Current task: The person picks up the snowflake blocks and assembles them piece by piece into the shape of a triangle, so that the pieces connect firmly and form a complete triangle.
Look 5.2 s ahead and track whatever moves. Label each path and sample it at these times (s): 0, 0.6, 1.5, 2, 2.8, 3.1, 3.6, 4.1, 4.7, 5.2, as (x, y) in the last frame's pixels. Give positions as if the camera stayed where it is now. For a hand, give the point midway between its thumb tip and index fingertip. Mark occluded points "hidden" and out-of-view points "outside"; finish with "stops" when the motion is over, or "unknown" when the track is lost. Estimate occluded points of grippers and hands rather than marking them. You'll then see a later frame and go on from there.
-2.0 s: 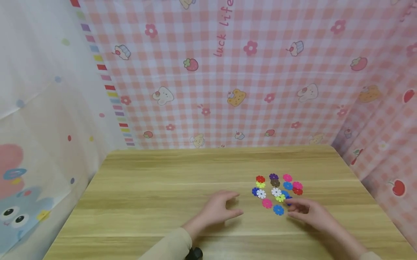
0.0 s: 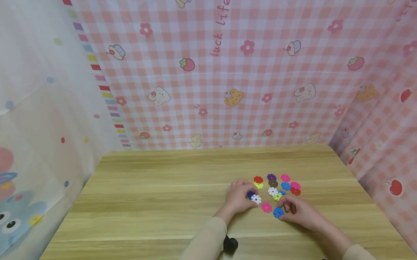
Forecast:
white snowflake block: (256, 199) (248, 197) (231, 204) (227, 204) (229, 203) (228, 201) (230, 199) (224, 195) (222, 194) (218, 193)
light blue snowflake block: (278, 212) (280, 210) (260, 205) (242, 202) (236, 202) (235, 200) (236, 197) (233, 195) (231, 195) (227, 193)
left hand: (255, 196) (246, 194) (229, 199) (225, 199) (226, 199) (225, 197) (226, 195) (228, 192) (227, 191) (224, 190)
right hand: (275, 208) (276, 204) (257, 199) (240, 197) (237, 198) (237, 197) (237, 195) (235, 193) (234, 193) (253, 190)

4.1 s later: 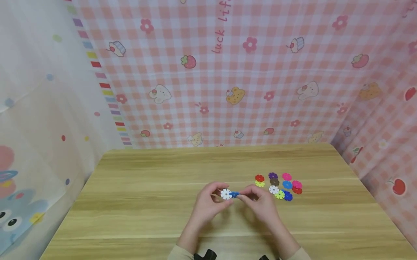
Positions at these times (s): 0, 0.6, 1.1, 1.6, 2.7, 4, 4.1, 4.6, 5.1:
pink snowflake block: (267, 207) (267, 207) (267, 207) (267, 207) (268, 206) (238, 197) (238, 197) (236, 195) (235, 195)
right hand: (236, 192) (235, 192) (255, 189) (248, 190) (263, 202) (236, 190) stops

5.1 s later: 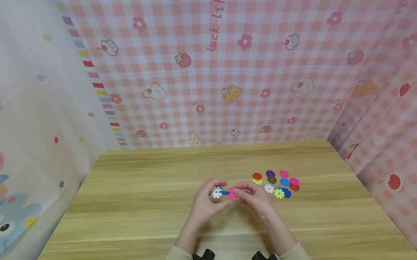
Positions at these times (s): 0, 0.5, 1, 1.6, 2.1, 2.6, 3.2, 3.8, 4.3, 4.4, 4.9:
yellow snowflake block: (279, 193) (279, 193) (279, 193) (279, 193) (279, 193) (279, 193) (285, 192) (255, 194) (239, 198) stops
right hand: (232, 187) (231, 188) (260, 181) (282, 186) (280, 188) (273, 191) (281, 187) (254, 188) (240, 192) stops

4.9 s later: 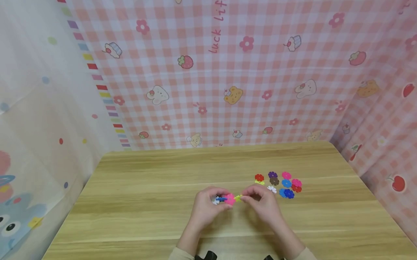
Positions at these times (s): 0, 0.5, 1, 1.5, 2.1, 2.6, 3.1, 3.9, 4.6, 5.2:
light blue snowflake block: (222, 199) (220, 198) (221, 196) (217, 199) (214, 200) stops
pink snowflake block: (230, 199) (229, 198) (229, 197) (223, 199) (221, 198) (221, 198) (221, 198) (221, 198) hidden hidden
pink snowflake block: (296, 183) (296, 183) (296, 183) (296, 183) (296, 183) (296, 183) (296, 183) (297, 184) (303, 182) (279, 185)
right hand: (239, 193) (236, 192) (238, 192) (234, 195) (259, 188) (288, 182) (294, 179) (291, 181) (297, 178) (275, 180)

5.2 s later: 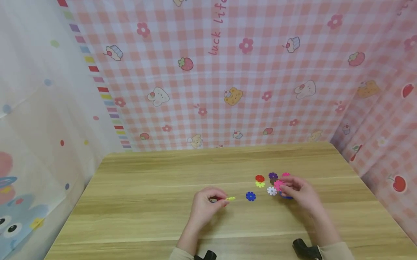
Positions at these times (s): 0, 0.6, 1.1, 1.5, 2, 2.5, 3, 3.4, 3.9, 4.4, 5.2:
white snowflake block: hidden hidden hidden hidden hidden (216, 181) (217, 169) (227, 166) (223, 167) (223, 165) (220, 163)
light blue snowflake block: (213, 201) hidden hidden hidden hidden (222, 184) (223, 173) (228, 172) (225, 172) (223, 169) (221, 169)
pink snowflake block: hidden hidden hidden hidden hidden (229, 188) (229, 179) (230, 179) (226, 179) (224, 177) (222, 176)
yellow snowflake block: (230, 199) (230, 198) (230, 199) (232, 201) (229, 202) (236, 191) (234, 183) (231, 187) (227, 186) (225, 184) (222, 183)
pink snowflake block: (279, 185) (245, 196) (240, 198) (240, 199) (237, 205) (243, 196) (239, 190) (232, 195) (228, 194) (225, 192) (223, 191)
left hand: (226, 196) (226, 196) (226, 197) (228, 198) (226, 197) (215, 182) (230, 190) (232, 191) (228, 192) (225, 190) (223, 189)
right hand: (275, 181) (244, 191) (238, 193) (237, 193) (234, 197) (241, 189) (238, 185) (233, 189) (237, 188) (262, 185) (266, 186)

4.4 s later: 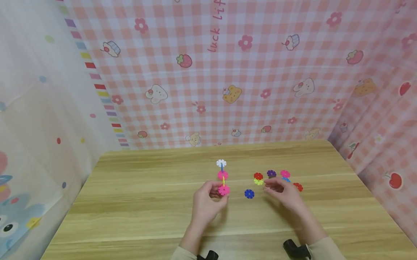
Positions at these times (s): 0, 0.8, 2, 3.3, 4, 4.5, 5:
white snowflake block: (271, 188) (270, 188) (253, 188) (235, 192) (234, 190) (235, 188) (232, 191)
right hand: (261, 183) (264, 184) (251, 185) (235, 188) (234, 188) (237, 187) (234, 189)

